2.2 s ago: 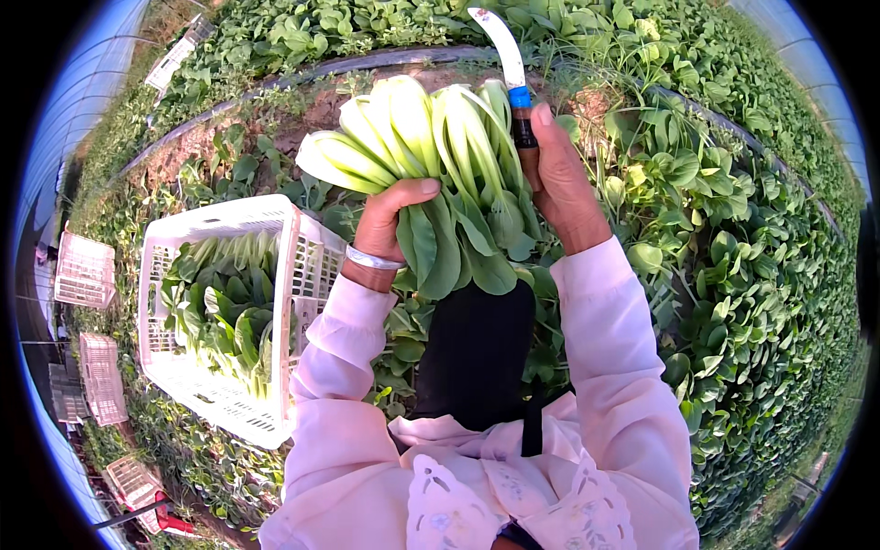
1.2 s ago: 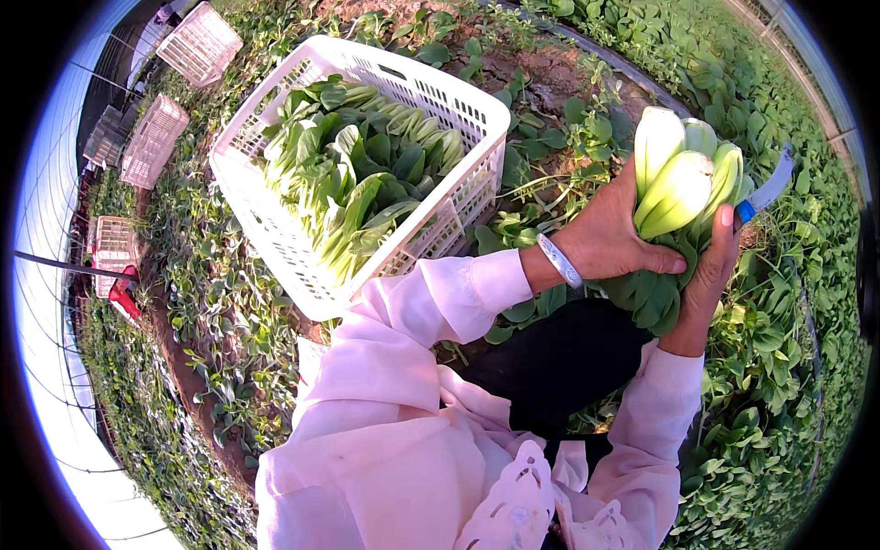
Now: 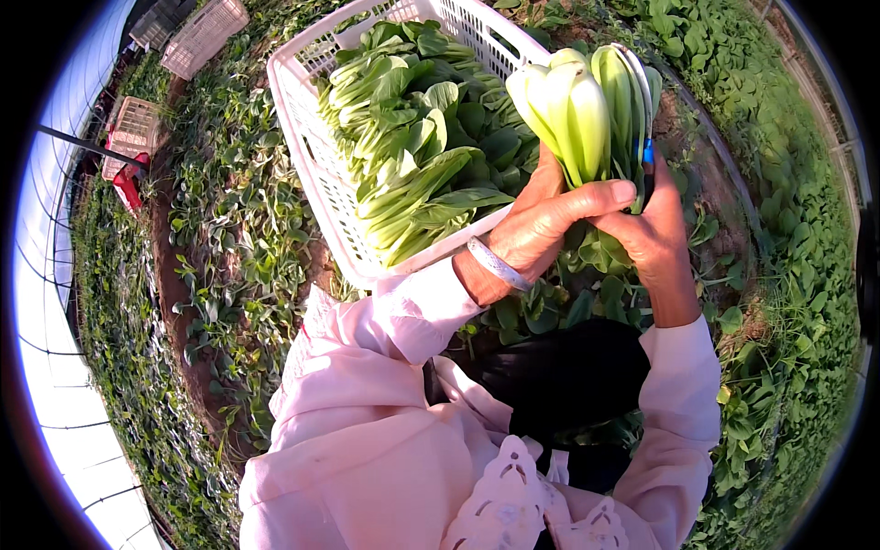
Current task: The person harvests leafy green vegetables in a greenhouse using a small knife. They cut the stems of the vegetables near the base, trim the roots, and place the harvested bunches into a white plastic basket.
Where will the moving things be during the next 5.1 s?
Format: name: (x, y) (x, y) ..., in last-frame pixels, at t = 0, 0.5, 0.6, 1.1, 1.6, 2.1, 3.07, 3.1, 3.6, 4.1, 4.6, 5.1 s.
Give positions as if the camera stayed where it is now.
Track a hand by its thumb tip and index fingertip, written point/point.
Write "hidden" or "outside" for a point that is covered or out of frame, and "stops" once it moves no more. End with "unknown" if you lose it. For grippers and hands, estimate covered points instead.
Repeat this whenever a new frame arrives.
curved knife with blue-banded handle: (648, 148) (374, 114) (376, 153) (368, 120) (532, 33) (739, 356) (585, 455) (589, 454) (711, 335) (668, 243) (650, 221) (651, 228)
bunch of bok choy: (588, 137) (362, 124) (374, 157) (379, 149) (379, 149) hidden hidden hidden hidden hidden hidden hidden
bunch of bok choy: hidden hidden hidden hidden hidden hidden hidden hidden (658, 203) (658, 203) (654, 187) (649, 187)
left hand: (625, 184)/(619, 138) (425, 303)/(436, 283) (432, 309)/(440, 294) (423, 313)/(432, 300) (397, 146)/(383, 111) (368, 154)/(377, 120) (507, 175)/(490, 170) (505, 178)/(488, 170) (665, 241)/(682, 241) (652, 185)/(658, 184) (640, 179)/(639, 179) (638, 179)/(638, 177)
right hand: (585, 201)/(612, 134) (406, 140)/(377, 99) (409, 156)/(374, 132) (374, 132)/(380, 110) (523, 57)/(526, 63) (726, 357)/(713, 357) (578, 459)/(564, 465) (584, 456)/(569, 462) (713, 340)/(695, 349) (668, 245)/(657, 257) (651, 222)/(638, 234) (653, 232)/(641, 242)

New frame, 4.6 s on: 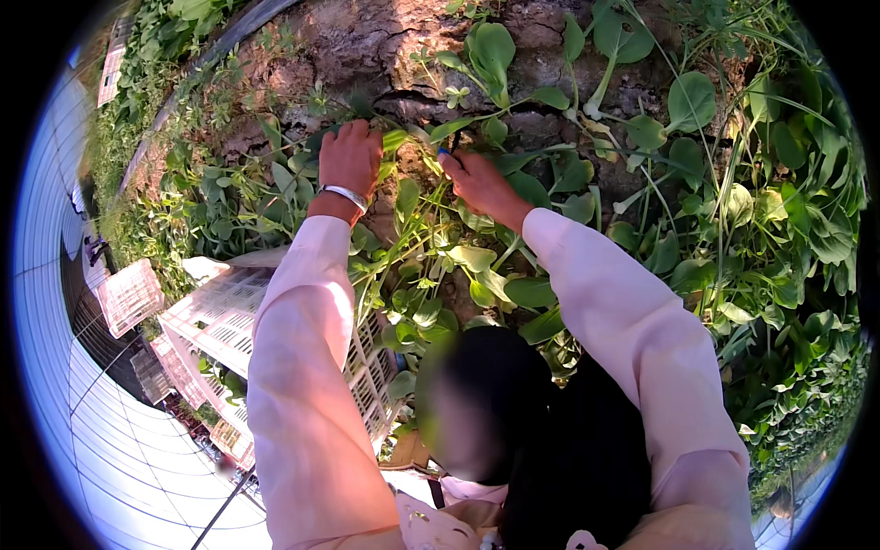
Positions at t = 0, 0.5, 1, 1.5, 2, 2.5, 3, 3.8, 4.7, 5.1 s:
curved knife with blue-banded handle: (440, 153) (451, 157) (447, 179) (423, 176) (475, 167) (620, 157) (752, 346) (777, 268) (754, 218) (748, 216)
bunch of bok choy: (381, 142) (379, 152) (364, 150) (365, 176) (373, 182) (554, 209) (701, 370) (798, 250) (762, 215) (781, 232)
left hand: (370, 150)/(373, 145) (370, 151)/(370, 145) (355, 154)/(355, 147) (379, 211)/(360, 183) (378, 188)/(369, 161) (532, 190)/(547, 152) (707, 389)/(717, 352) (779, 217)/(790, 210) (718, 197)/(748, 184) (745, 217)/(768, 207)
right hand: (438, 158)/(452, 179) (452, 167)/(467, 179) (446, 180)/(463, 190) (427, 187)/(444, 192) (486, 178)/(493, 202) (610, 198)/(584, 204) (728, 370)/(716, 358) (778, 277)/(761, 276) (757, 229)/(740, 231) (746, 217)/(734, 217)

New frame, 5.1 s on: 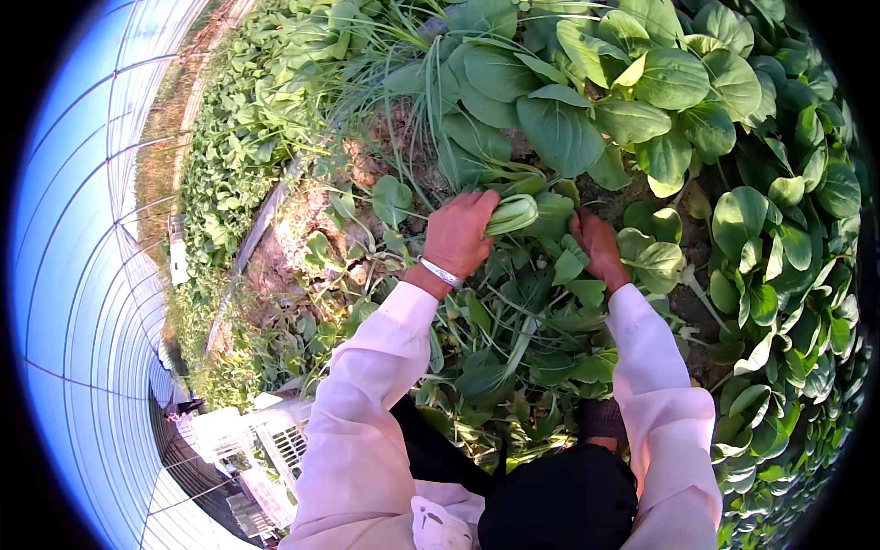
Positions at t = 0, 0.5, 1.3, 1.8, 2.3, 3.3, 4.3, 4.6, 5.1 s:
curved knife with blue-banded handle: (576, 209) (601, 216) (564, 251) (619, 209) (576, 155) (582, 159) (582, 149) (692, 144) (579, 207)
bunch of bok choy: (498, 216) (361, 258) (495, 315) (575, 176) (501, 146) (503, 168) (464, 246) (347, 275) (481, 281)
left hand: (482, 236)/(484, 208) (397, 273)/(388, 240) (514, 344)/(500, 293) (565, 156)/(565, 149) (492, 135)/(494, 125) (482, 164)/(497, 154) (446, 258)/(440, 214) (374, 284)/(358, 195) (499, 324)/(478, 244)
right hand: (563, 215)/(569, 223) (585, 242)/(583, 243) (543, 294)/(534, 269) (616, 216)/(605, 231) (574, 161)/(575, 163) (582, 169)/(586, 171) (565, 206)/(552, 161) (636, 175)/(635, 136) (541, 258)/(546, 232)

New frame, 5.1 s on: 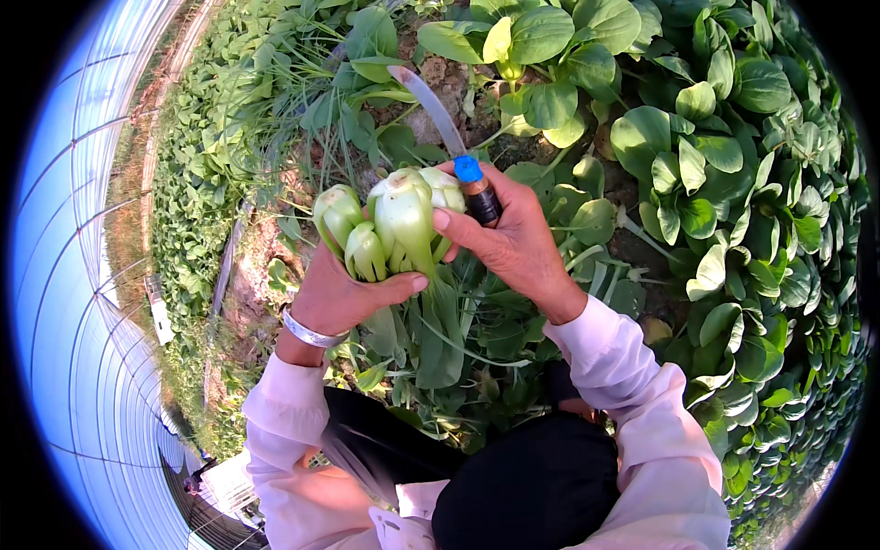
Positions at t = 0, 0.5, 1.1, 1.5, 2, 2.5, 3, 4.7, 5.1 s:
curved knife with blue-banded handle: (463, 161) (451, 120) (441, 119) (435, 115) (489, 125) (376, 129) (252, 274) (181, 412) (168, 395)
bunch of bok choy: (392, 247) (382, 131) (375, 119) (382, 122) (334, 205) (255, 283) (199, 372) (222, 414) (233, 384)
long blade of grass: hidden hidden hidden hidden hidden hidden hidden (222, 402) (202, 418)
left hand: (419, 285)/(392, 219) (352, 133)/(384, 104) (348, 125)/(374, 96) (357, 126)/(379, 102) (343, 239)/(322, 174) (274, 322)/(252, 271) (209, 404)/(187, 354) (219, 420)/(213, 405) (209, 393)/(213, 372)
right hand: (432, 212)/(442, 192) (447, 122)/(452, 139) (440, 122)/(444, 138) (436, 116)/(436, 145) (470, 147)/(471, 142) (366, 174)/(376, 163) (284, 328)/(247, 273) (188, 432)/(194, 403) (195, 414)/(192, 400)

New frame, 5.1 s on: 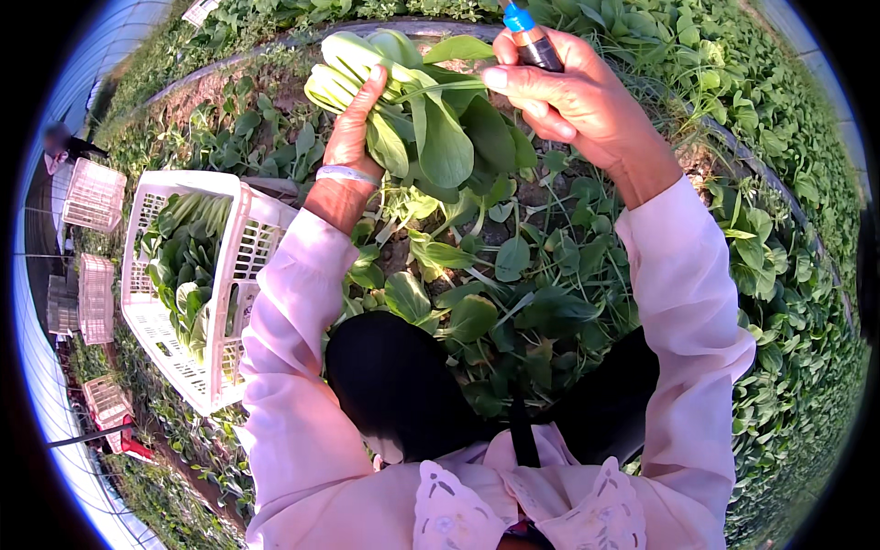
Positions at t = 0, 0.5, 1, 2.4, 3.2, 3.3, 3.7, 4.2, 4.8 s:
curved knife with blue-banded handle: (517, 18) (645, 29) (825, 161) (548, 100) (521, 97) (522, 95) (568, 51) (459, 94) (535, 40)
bunch of bok choy: (410, 107) (462, 114) (392, 109) (495, 148) (495, 163) (498, 163) (501, 153) (469, 135) (482, 126)
long blade of grass: (454, 87) (519, 113) (751, 155) hidden hidden hidden hidden hidden hidden
left hand: (378, 72)/(392, 66) (418, 93)/(429, 76) (351, 111)/(362, 98) (469, 56)/(494, 67) (471, 111)/(496, 115) (469, 111)/(497, 112) (455, 102)/(489, 100) (419, 83)/(468, 81) (493, 136)/(468, 78)
right hand: (492, 79)/(513, 71) (614, 100)/(616, 79) (793, 174)/(788, 160) (516, 114)/(506, 98) (494, 130)/(521, 133) (495, 130)/(524, 131) (524, 92)/(564, 95) (459, 149)/(487, 125) (520, 102)/(527, 100)

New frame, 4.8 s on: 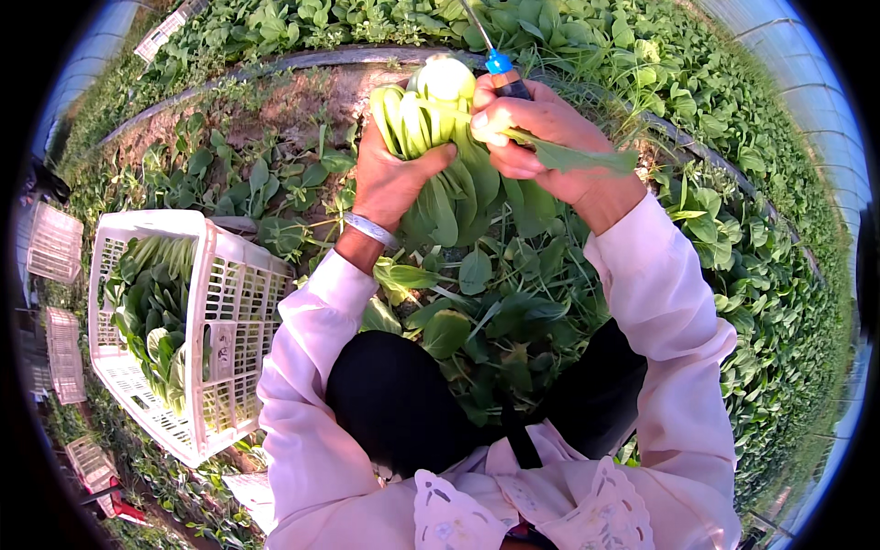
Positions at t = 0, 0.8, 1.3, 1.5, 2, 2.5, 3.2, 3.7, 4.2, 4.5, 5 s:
curved knife with blue-banded handle: (496, 59) outside hidden hidden (78, 283) (115, 349) (125, 325) (147, 312) (112, 300) (97, 214) (179, 172)
bunch of bok choy: (440, 144) outside hidden hidden (66, 317) (129, 367) stops
left hand: (454, 152)/(427, 99) (335, 51)/(251, 13) unknown
right hand: (485, 116)/(490, 114) outside unknown

